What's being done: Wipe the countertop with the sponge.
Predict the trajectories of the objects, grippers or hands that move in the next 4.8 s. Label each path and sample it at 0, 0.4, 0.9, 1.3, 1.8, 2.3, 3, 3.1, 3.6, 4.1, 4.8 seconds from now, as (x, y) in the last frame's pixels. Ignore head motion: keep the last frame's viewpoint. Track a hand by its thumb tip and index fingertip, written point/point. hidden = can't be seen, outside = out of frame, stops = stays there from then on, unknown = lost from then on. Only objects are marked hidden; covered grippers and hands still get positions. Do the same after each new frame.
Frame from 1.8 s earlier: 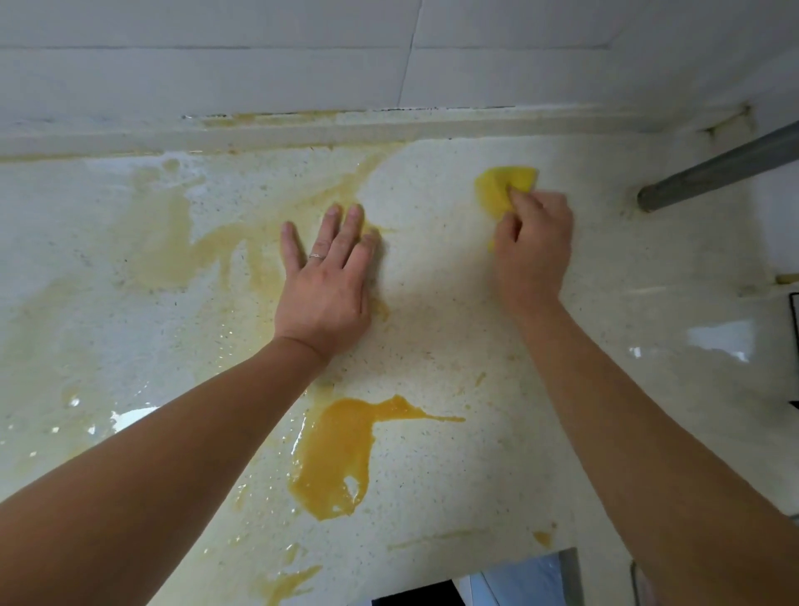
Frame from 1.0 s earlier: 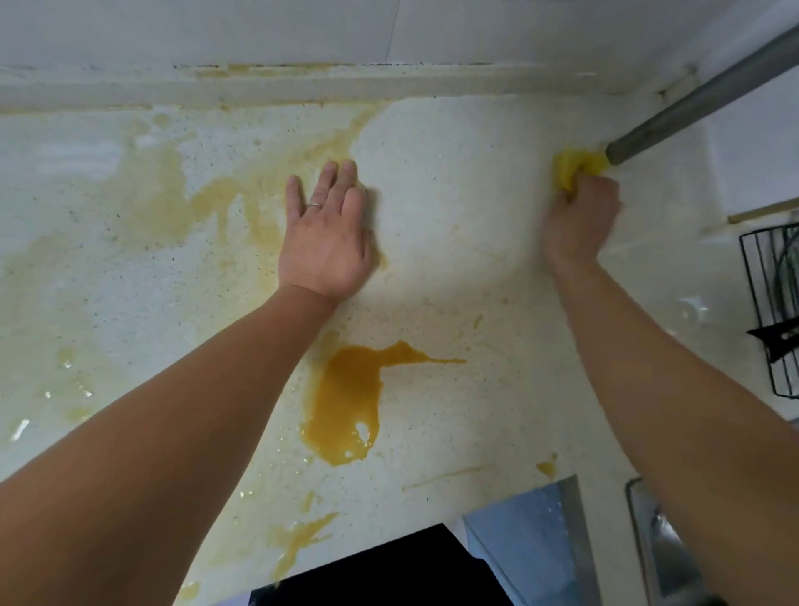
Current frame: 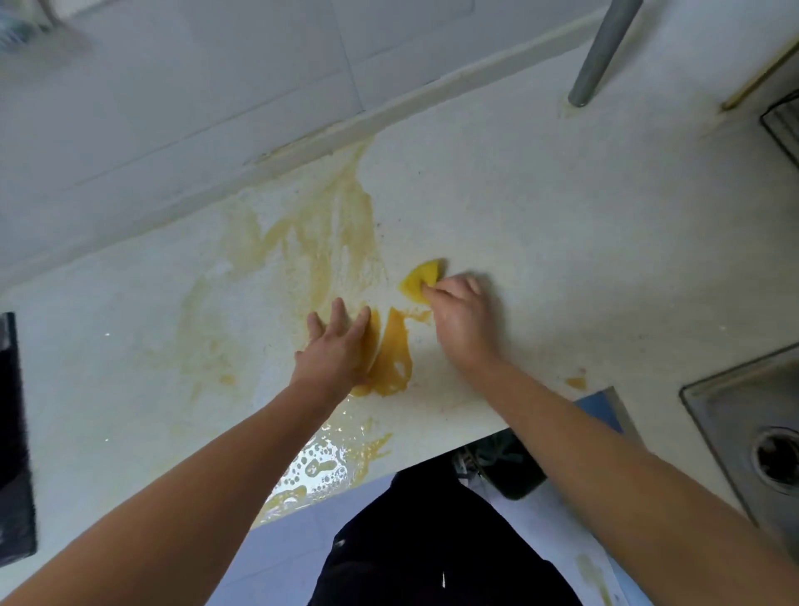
yellow sponge: (422, 281) (577, 223) (435, 310) (454, 226) (615, 316) (361, 383) (267, 414) (338, 384) (230, 446) (392, 418) (323, 405)
left hand: (359, 374)/(363, 309) (345, 375)/(363, 307) (351, 379)/(366, 303) (344, 377)/(363, 304) (344, 372)/(365, 306) (333, 377)/(355, 324) (205, 491)/(204, 412) (197, 499)/(199, 417) (193, 489)/(205, 403) (191, 480)/(205, 393) (169, 454)/(206, 391)
right hand: (442, 304)/(428, 290) (579, 249)/(582, 235) (454, 331)/(447, 314) (464, 264)/(454, 239) (628, 350)/(628, 319) (371, 419)/(365, 393) (296, 436)/(276, 410) (357, 413)/(348, 382) (241, 480)/(231, 452) (381, 439)/(393, 423) (325, 429)/(334, 406)

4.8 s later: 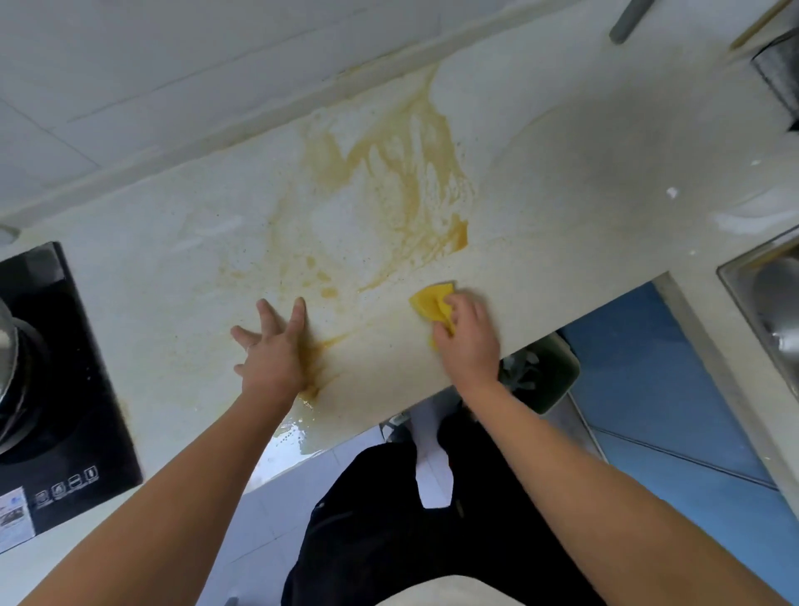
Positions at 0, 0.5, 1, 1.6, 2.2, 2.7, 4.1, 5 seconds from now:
yellow sponge: (436, 304) (360, 321) (460, 211) (491, 175) (482, 164) (425, 202) (403, 196) (481, 62)
left hand: (277, 369)/(306, 306) (276, 366)/(304, 298) (274, 370)/(298, 293) (269, 362)/(291, 285) (287, 357)/(282, 267) (294, 356)/(279, 260) (285, 315)/(292, 212) (278, 312)/(292, 213)
right hand: (442, 324)/(446, 304) (386, 340)/(366, 321) (452, 239)/(464, 216) (475, 197)/(490, 184) (480, 184)/(486, 180) (441, 222)/(429, 198) (420, 208)/(400, 196) (479, 79)/(487, 77)

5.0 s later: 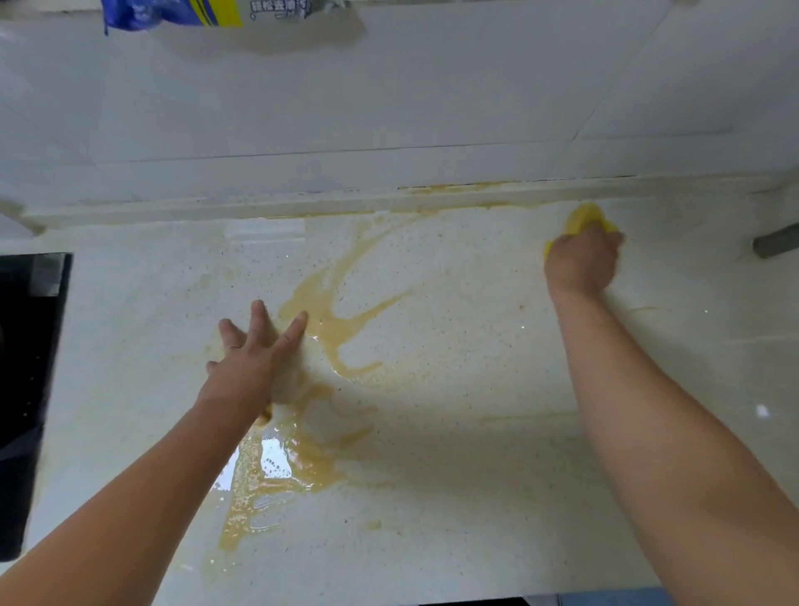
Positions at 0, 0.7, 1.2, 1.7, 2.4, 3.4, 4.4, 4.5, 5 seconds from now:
yellow sponge: (584, 225) (616, 227) (338, 272) (326, 245) (340, 253) (307, 228) (279, 346) (405, 310) (211, 381)
left hand: (248, 415)/(307, 316) (249, 413)/(306, 315) (250, 413)/(306, 313) (248, 411)/(305, 313) (250, 415)/(303, 310) (153, 473)/(181, 387) (106, 473)/(178, 388) stops
right hand: (574, 243)/(585, 240) (604, 246)/(617, 241) (353, 300)/(342, 265) (341, 273)/(326, 241) (354, 286)/(336, 253) (308, 260)/(312, 225) (311, 376)/(282, 346) (412, 352)/(413, 314) (243, 414)/(216, 381)

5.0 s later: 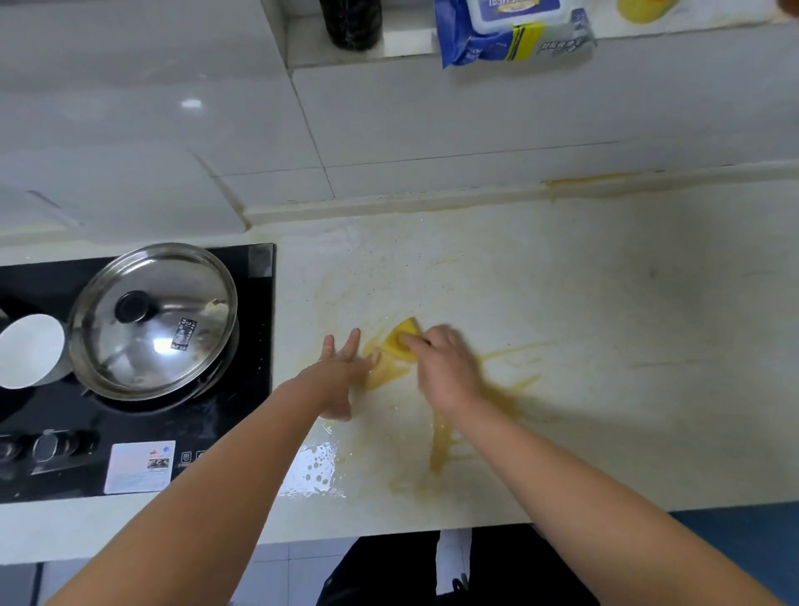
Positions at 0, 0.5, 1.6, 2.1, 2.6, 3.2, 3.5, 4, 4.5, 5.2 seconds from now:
yellow sponge: (403, 340) (480, 338) (499, 346) (683, 367) (484, 403) (451, 384) (444, 486) (480, 504) (604, 297) (659, 300)
left hand: (338, 409)/(376, 349) (337, 432)/(376, 363) (358, 475)/(393, 403) (358, 472)/(394, 400) (376, 486)/(390, 413) (374, 536)/(369, 451) (368, 532)/(371, 446) (370, 537)/(370, 444) (420, 526)/(370, 440) (392, 486)/(360, 415)
right hand: (430, 367)/(407, 340) (482, 377)/(483, 342) (517, 372)/(503, 342) (662, 387)/(674, 380) (501, 437)/(481, 404) (482, 393)/(452, 380) (490, 483)/(444, 487) (521, 477)/(484, 498) (607, 322)/(616, 306) (661, 322)/(671, 306)

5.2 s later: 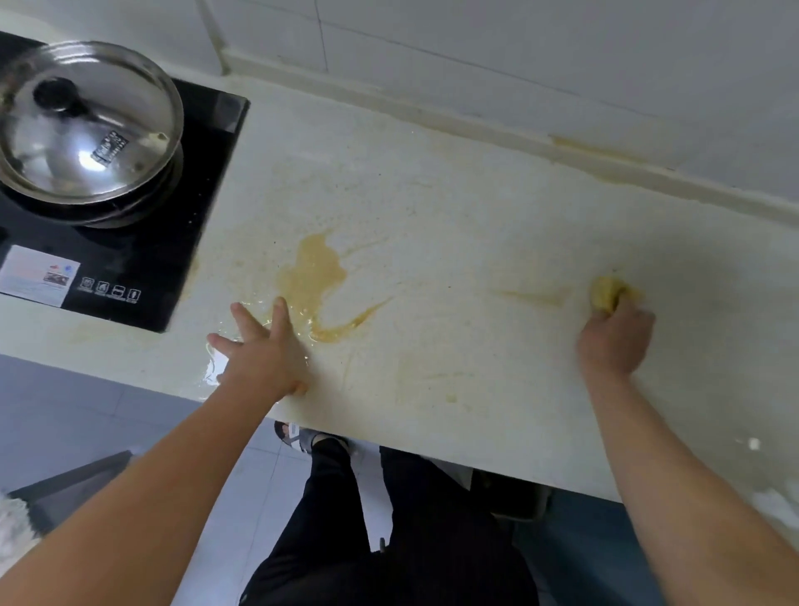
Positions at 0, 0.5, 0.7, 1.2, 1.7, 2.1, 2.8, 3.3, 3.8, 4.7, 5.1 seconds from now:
yellow sponge: (611, 295) (416, 279) (636, 274) (606, 210) (340, 229) (423, 135) (327, 129) (237, 298) (215, 322) (256, 312) (204, 288)
left hand: (287, 379)/(281, 304) (289, 387)/(282, 294) (281, 380)/(285, 292) (277, 370)/(288, 280) (288, 364)/(285, 269) (247, 368)/(237, 314) (246, 398)/(232, 324) (276, 397)/(221, 336) (202, 385)/(190, 361) (145, 410)/(120, 377) (139, 394)/(122, 356)
right hand: (603, 315)/(619, 305) (436, 310)/(427, 279) (628, 296)/(637, 289) (604, 232)/(608, 222) (365, 254)/(346, 230) (421, 159)/(426, 151) (346, 150)/(342, 137) (271, 303)/(242, 294) (251, 331)/(219, 321) (270, 335)/(259, 302) (220, 322)/(197, 289)

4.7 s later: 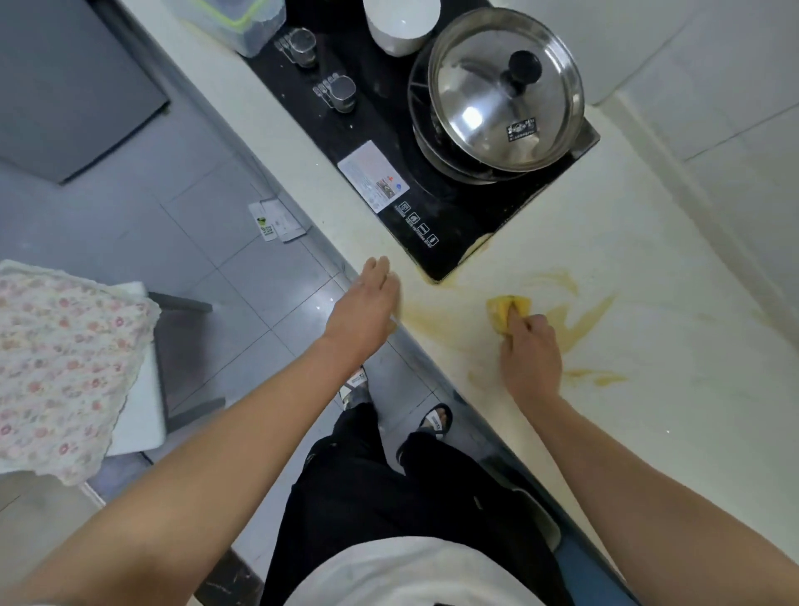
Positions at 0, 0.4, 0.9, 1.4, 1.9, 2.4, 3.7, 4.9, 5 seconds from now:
yellow sponge: (507, 314) (480, 268) (414, 308) (637, 334) (503, 323) (638, 365) (530, 342) (573, 409) (536, 392)
left hand: (385, 334)/(384, 296) (379, 316)/(383, 277) (378, 323)/(381, 285) (408, 342)/(433, 299) (416, 354)/(449, 305) (413, 354)/(441, 311) (418, 351)/(446, 304) (409, 357)/(426, 317) (409, 351)/(429, 312)
right hand: (512, 341)/(516, 308) (478, 303)/(475, 265) (441, 332)/(411, 305) (639, 363)/(639, 340) (529, 358)/(510, 326) (662, 368)/(693, 359) (535, 371)/(537, 346) (563, 416)/(582, 411) (522, 398)/(544, 391)

